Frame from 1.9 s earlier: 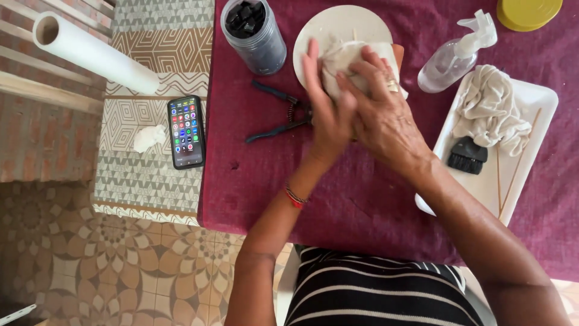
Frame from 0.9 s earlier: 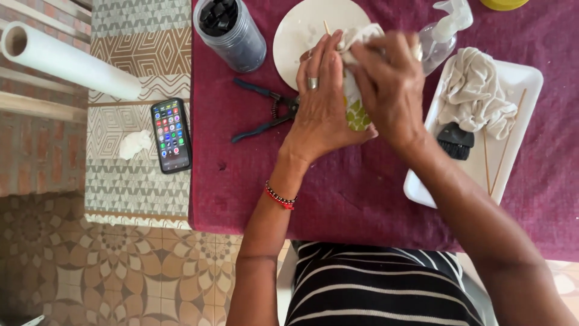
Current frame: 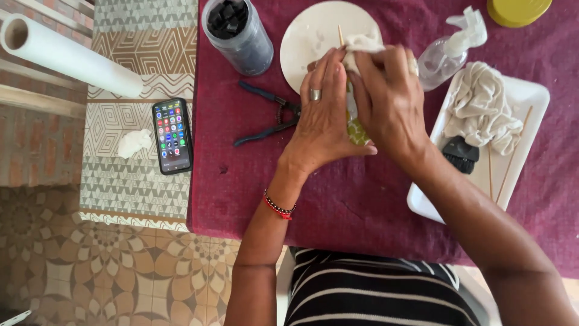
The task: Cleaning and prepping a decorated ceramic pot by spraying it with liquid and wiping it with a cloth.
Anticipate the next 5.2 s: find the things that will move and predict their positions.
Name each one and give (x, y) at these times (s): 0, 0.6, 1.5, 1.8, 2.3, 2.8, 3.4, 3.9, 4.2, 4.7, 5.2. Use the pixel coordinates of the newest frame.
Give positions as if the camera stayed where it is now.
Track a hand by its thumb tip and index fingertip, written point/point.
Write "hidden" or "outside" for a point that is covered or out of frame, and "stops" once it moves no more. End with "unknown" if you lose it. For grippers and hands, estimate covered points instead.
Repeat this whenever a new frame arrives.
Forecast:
terracotta pot with daisy mosaic: (355, 100) (362, 93) (368, 92) (364, 93) (358, 96) (355, 82) (358, 92) (377, 84) (370, 84) (356, 91) (362, 77)
small white wiping cloth: (362, 48) (394, 111) (401, 98) (399, 77) (395, 116) (430, 76) (411, 35) (421, 110) (407, 126) (399, 113) (351, 101)
left hand: (387, 152)/(343, 63) (383, 141)/(350, 62) (376, 143)/(355, 62) (372, 154)/(344, 63) (363, 80)/(348, 48) (323, 65)/(318, 67) (325, 64)/(355, 61) (395, 87)/(392, 85) (396, 76)/(371, 62) (380, 40)/(344, 55) (384, 32)/(386, 22)
right hand: (355, 68)/(359, 67) (390, 120)/(396, 143) (401, 81)/(404, 102) (401, 91)/(394, 85) (401, 117)/(394, 109) (430, 97)/(433, 81) (402, 80)/(417, 38) (414, 116)/(428, 100) (401, 123)/(414, 113) (393, 113)/(409, 117) (360, 119)/(354, 103)

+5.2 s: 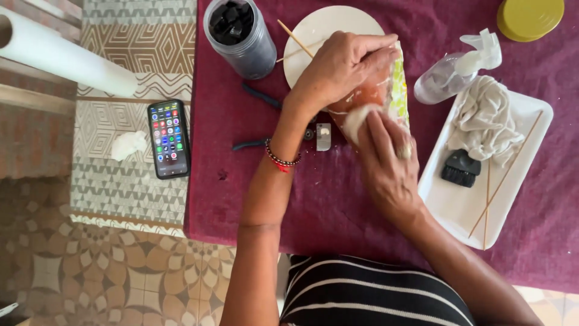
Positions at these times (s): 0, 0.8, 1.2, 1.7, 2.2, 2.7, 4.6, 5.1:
terracotta pot with daisy mosaic: (371, 95) (372, 97) (362, 96) (366, 94) (368, 88) (371, 110) (360, 113) (366, 107)
small white wiping cloth: (360, 120) (354, 102) (353, 123) (354, 122) (382, 102) (417, 77) (380, 72) (387, 67)
thick wooden stick: (296, 39) (296, 39) (332, 49) (299, 28) (392, 105) (296, 91) (286, 76) (286, 76)
left hand: (399, 53)/(399, 40) (408, 46)/(377, 63) (317, 19)/(333, 14) (342, 67)/(351, 67) (393, 121)/(448, 97) (383, 92)/(404, 72) (357, 61)/(365, 61) (358, 60)/(369, 60)
right hand: (368, 140)/(363, 123) (339, 109)/(360, 86) (359, 133)/(360, 122) (357, 136)/(358, 119) (369, 136)/(367, 137) (432, 83)/(431, 67) (409, 71)/(414, 64) (409, 57)/(389, 70)

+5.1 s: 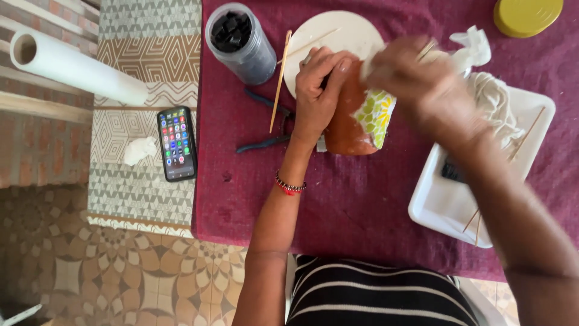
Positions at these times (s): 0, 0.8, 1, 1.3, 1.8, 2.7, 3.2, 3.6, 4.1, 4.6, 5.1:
small white wiping cloth: (375, 68) (377, 106) (373, 70) (390, 64) (371, 65) (382, 45) (392, 61) (389, 55) (383, 57) (384, 66) (354, 85)
left hand: (347, 62)/(358, 62) (356, 61)/(364, 63) (353, 61)/(362, 63) (352, 62)/(361, 63) (351, 63)/(351, 71) (349, 63)/(349, 72) (345, 65)/(345, 74) (339, 65)/(339, 76) (334, 66)/(335, 77) (335, 68)/(336, 77) (342, 65)/(348, 73)
right hand: (396, 58)/(377, 71) (363, 105)/(344, 102) (391, 69)/(368, 77) (400, 57)/(394, 61) (361, 70)/(366, 59) (380, 35)/(387, 41) (379, 47)/(389, 45) (377, 43)/(389, 43) (374, 45)/(384, 44) (367, 61)/(380, 54) (365, 92)/(351, 93)

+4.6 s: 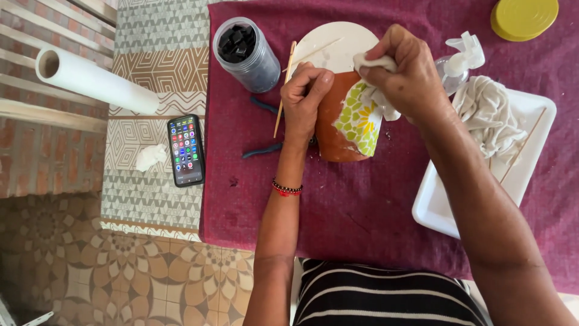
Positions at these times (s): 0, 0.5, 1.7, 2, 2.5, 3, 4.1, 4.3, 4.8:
small white wiping cloth: (377, 72) (347, 90) (376, 56) (375, 110) (369, 122) (354, 143) (377, 101) (378, 99) (373, 126)
left hand: (330, 75)/(332, 84) (336, 72)/(342, 80) (334, 75)/(336, 88) (332, 72)/(323, 92) (344, 70)/(322, 95) (339, 75)/(317, 98) (331, 74)/(309, 96) (330, 72)/(310, 95) (337, 73)/(323, 93)
right hand: (361, 68)/(373, 61) (358, 96)/(345, 98) (385, 51)/(374, 44) (371, 131)/(363, 118) (367, 130)/(371, 117) (353, 146)/(355, 136) (382, 97)/(393, 101) (377, 100)/(388, 107) (369, 122)/(380, 116)

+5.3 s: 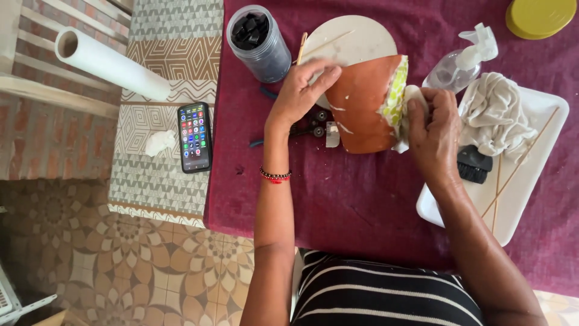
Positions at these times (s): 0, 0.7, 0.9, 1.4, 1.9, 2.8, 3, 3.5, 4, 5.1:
terracotta pot with daisy mosaic: (368, 102) (356, 114) (362, 106) (360, 97) (375, 98) (381, 98) (378, 103) (366, 106) (368, 106) (370, 103)
small white wiping cloth: (412, 109) (377, 96) (393, 91) (379, 59) (381, 109) (380, 136) (384, 60) (386, 62) (402, 58) (376, 110)
left hand: (339, 71)/(343, 65) (373, 63)/(372, 47) (390, 157)/(359, 88) (381, 125)/(345, 107) (392, 137)/(353, 79) (381, 136)/(370, 72) (381, 138)/(371, 74) (370, 143)/(359, 82) (380, 146)/(354, 88) (377, 140)/(358, 83)
right hand: (414, 102)/(418, 98) (375, 109)/(377, 98) (388, 105)/(393, 91) (386, 74)/(381, 64) (389, 127)/(376, 116) (380, 147)/(377, 134) (386, 79)/(384, 63) (387, 85)/(389, 71) (405, 76)/(405, 67) (382, 128)/(366, 119)

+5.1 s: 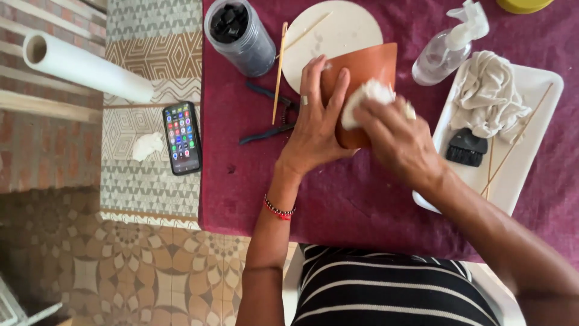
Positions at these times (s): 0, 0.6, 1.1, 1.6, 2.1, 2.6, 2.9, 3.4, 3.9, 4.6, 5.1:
terracotta pot with daisy mosaic: (360, 92) (363, 93) (363, 92) (360, 99) (362, 96) (363, 96) (363, 94) (362, 101) (365, 101) (375, 96) (371, 99)
small white wiping cloth: (366, 100) (370, 124) (370, 133) (369, 53) (374, 67) (375, 104) (368, 140) (403, 68) (400, 56) (374, 101) (355, 134)
left hand: (370, 130)/(346, 73) (374, 131)/(350, 74) (376, 133)/(347, 74) (377, 134)/(349, 74) (379, 133)/(352, 76) (373, 128)/(353, 75) (375, 129)/(350, 74) (367, 138)/(370, 73) (367, 156)/(334, 65) (359, 139)/(353, 61) (369, 138)/(336, 63)
right hand: (374, 118)/(357, 110) (381, 137)/(362, 131) (384, 146)/(364, 140) (370, 71)/(380, 56) (376, 84)/(381, 77) (375, 115)/(386, 123) (365, 141)/(375, 146) (400, 72)/(412, 62) (396, 61)/(410, 51) (380, 109)/(381, 106) (360, 140)/(355, 137)

